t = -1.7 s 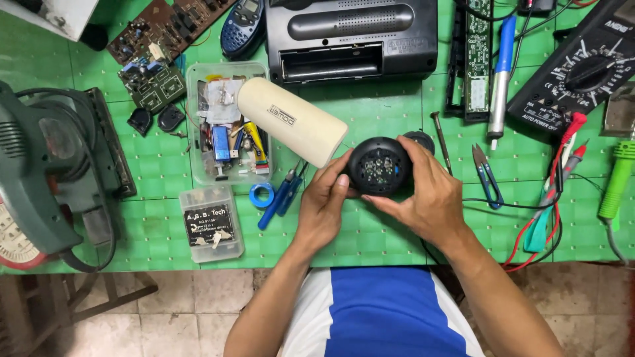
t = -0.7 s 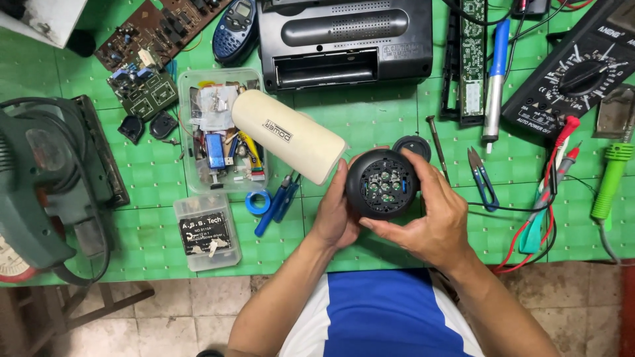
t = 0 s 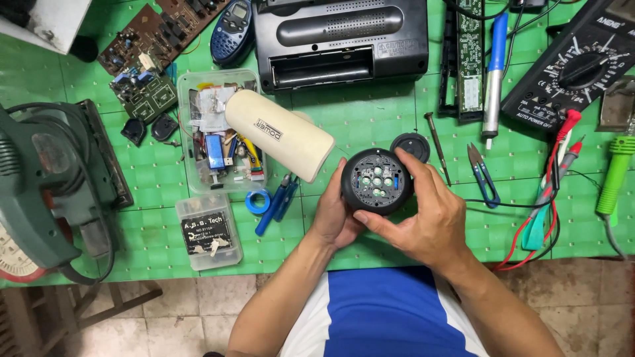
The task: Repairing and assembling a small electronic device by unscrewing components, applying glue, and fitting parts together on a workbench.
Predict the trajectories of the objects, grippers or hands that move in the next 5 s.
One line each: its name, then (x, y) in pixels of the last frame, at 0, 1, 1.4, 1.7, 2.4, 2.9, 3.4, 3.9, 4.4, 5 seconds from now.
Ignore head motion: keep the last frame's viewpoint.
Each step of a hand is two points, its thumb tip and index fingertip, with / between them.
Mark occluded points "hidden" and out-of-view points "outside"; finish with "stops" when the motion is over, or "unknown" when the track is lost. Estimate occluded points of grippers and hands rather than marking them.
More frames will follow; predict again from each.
round black cover disc: (412, 147) (412, 147) (412, 147) (412, 147) (412, 147) (412, 147) (409, 155) (402, 206) (374, 214) (352, 247)
thin metal precision screwdriver: (438, 148) (438, 148) (438, 148) (438, 148) (438, 140) (467, 139) (434, 148) (448, 158) (465, 170) (443, 152)
left hand: (346, 156)/(380, 160) (348, 212)/(336, 156) (364, 209)/(341, 149) (371, 213)/(346, 150) (377, 212)/(340, 152) (376, 212)/(341, 151) (376, 219)/(335, 150) (372, 220)/(379, 195) (359, 219)/(361, 208) (341, 235)/(346, 234)
right hand: (359, 212)/(400, 152) (355, 205)/(387, 149) (354, 205)/(382, 149) (373, 205)/(389, 153) (437, 140)/(444, 145) (470, 148)/(468, 131) (419, 156)/(436, 149) (423, 232)/(421, 227) (458, 175)/(459, 171) (440, 150)/(447, 139)

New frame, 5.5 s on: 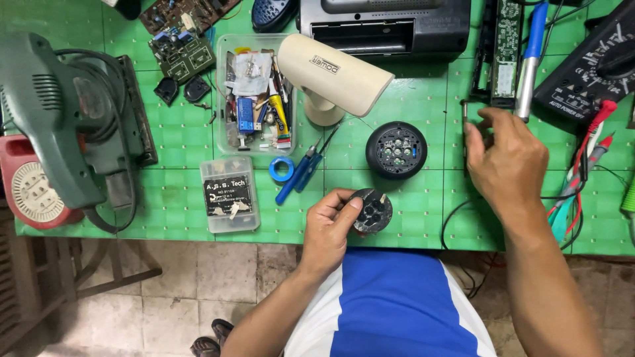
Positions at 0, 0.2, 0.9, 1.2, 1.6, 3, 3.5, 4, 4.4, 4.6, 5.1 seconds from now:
round black cover disc: (370, 210) (365, 208) (400, 204) (403, 201) (405, 199) (395, 199) (411, 135) (432, 66) (431, 61) (418, 68) (422, 71)
thin metal needle: hidden hidden hidden hidden hidden hidden hidden (469, 50) (560, 96) hidden hidden
left hand: (359, 200)/(364, 203) (353, 198)/(358, 199) (325, 169)/(316, 167) (267, 133)/(254, 142) (253, 132)/(253, 138) (325, 203)/(337, 214) (398, 136)/(400, 146) (425, 72)/(423, 80) (417, 68)/(416, 55) (407, 73)/(395, 41) (414, 79)/(410, 43)
right hand: (471, 126)/(482, 114) (492, 150)/(495, 145) (419, 204)/(413, 201) (422, 202)/(417, 199) (426, 200)/(418, 195) (418, 204)/(421, 189) (438, 145)/(430, 134) (452, 59)/(452, 64) (564, 95)/(553, 91) (589, 103)/(592, 102) (617, 62)/outside

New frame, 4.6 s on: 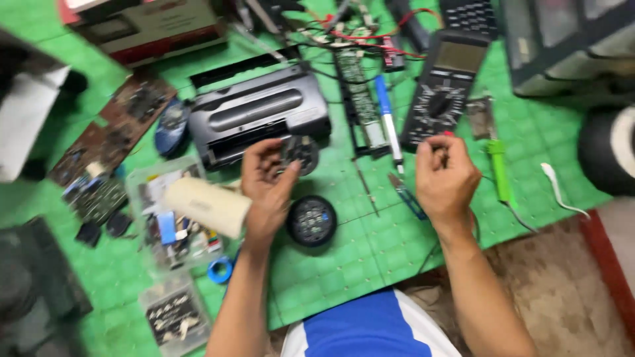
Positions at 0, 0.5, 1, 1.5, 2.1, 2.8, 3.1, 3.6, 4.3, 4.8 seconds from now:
round black cover disc: (298, 156) (300, 158) (301, 159) (302, 160) (298, 162) (294, 163) (295, 165) (297, 169) (298, 168) (290, 167)
left hand: (291, 161)/(273, 140) (297, 165)/(283, 140) (298, 166)/(286, 143) (298, 166)/(287, 143) (293, 165)/(281, 142) (297, 167)/(289, 150) (296, 168)/(291, 153) stops
right hand: (428, 144)/(429, 143) (436, 108)/(452, 105) (434, 110)/(446, 104) (434, 111)/(444, 103) (443, 116)/(463, 105) (321, 155)/(314, 153) (314, 152)/(309, 151) (312, 151)/(308, 152) (314, 149)/(307, 151) (319, 151)/(320, 154)

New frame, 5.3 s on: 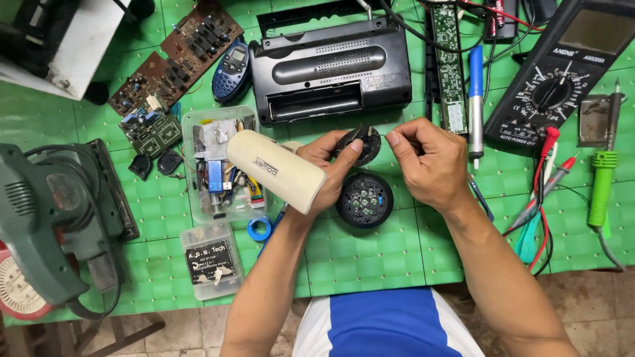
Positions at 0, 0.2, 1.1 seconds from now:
left hand: (362, 139)/(364, 138) (359, 140)/(363, 143) (371, 148)/(375, 145)

